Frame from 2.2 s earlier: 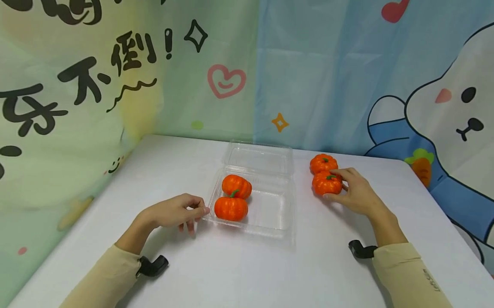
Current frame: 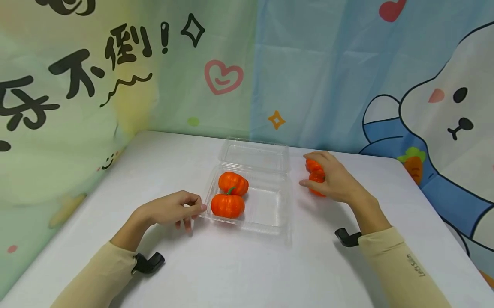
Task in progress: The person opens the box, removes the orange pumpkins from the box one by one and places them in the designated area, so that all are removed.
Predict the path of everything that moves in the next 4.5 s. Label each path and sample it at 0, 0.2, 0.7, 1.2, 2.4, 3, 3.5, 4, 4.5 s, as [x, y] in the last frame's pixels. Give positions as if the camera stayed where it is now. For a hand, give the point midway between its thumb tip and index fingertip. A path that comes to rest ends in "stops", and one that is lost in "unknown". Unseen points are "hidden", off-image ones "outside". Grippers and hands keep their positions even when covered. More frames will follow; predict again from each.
right hand: [307, 170] [303, 169] [289, 170] [281, 171] [259, 174] [248, 178] [245, 185] [240, 187] [241, 188]

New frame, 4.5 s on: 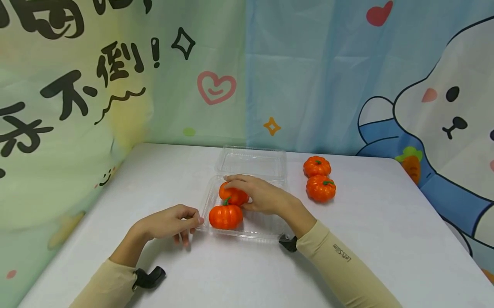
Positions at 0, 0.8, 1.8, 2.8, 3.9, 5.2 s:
small orange pumpkin: [233, 192] [237, 189] [266, 180] [300, 189] [326, 207] [331, 214]
right hand: [238, 197] [242, 194] [270, 182] [306, 190] [332, 205] [339, 209]

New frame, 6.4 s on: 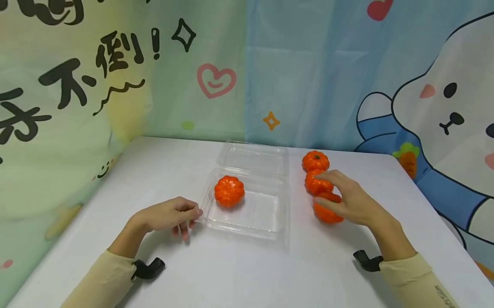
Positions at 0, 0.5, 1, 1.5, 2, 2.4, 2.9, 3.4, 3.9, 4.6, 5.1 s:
small orange pumpkin: [229, 192] [229, 192] [229, 192] [229, 192] [229, 192] [229, 192] [229, 192] [229, 193] [232, 195] [241, 197] [245, 199]
right hand: [318, 189] [302, 185] [284, 184] [273, 184] [263, 187] [256, 187] [244, 188] [237, 193] [233, 196] [241, 199] [244, 198]

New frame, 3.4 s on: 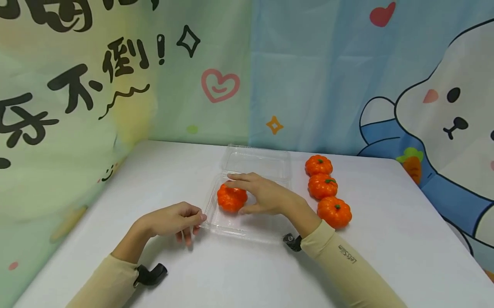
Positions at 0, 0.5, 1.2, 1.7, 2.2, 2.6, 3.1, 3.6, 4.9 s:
small orange pumpkin: [232, 197] [235, 198] [244, 201] [248, 203] [251, 199] [258, 196] [276, 194] [285, 193] [316, 213]
right hand: [240, 197] [236, 200] [244, 202] [247, 202] [249, 199] [258, 198] [276, 195] [287, 195] [317, 211]

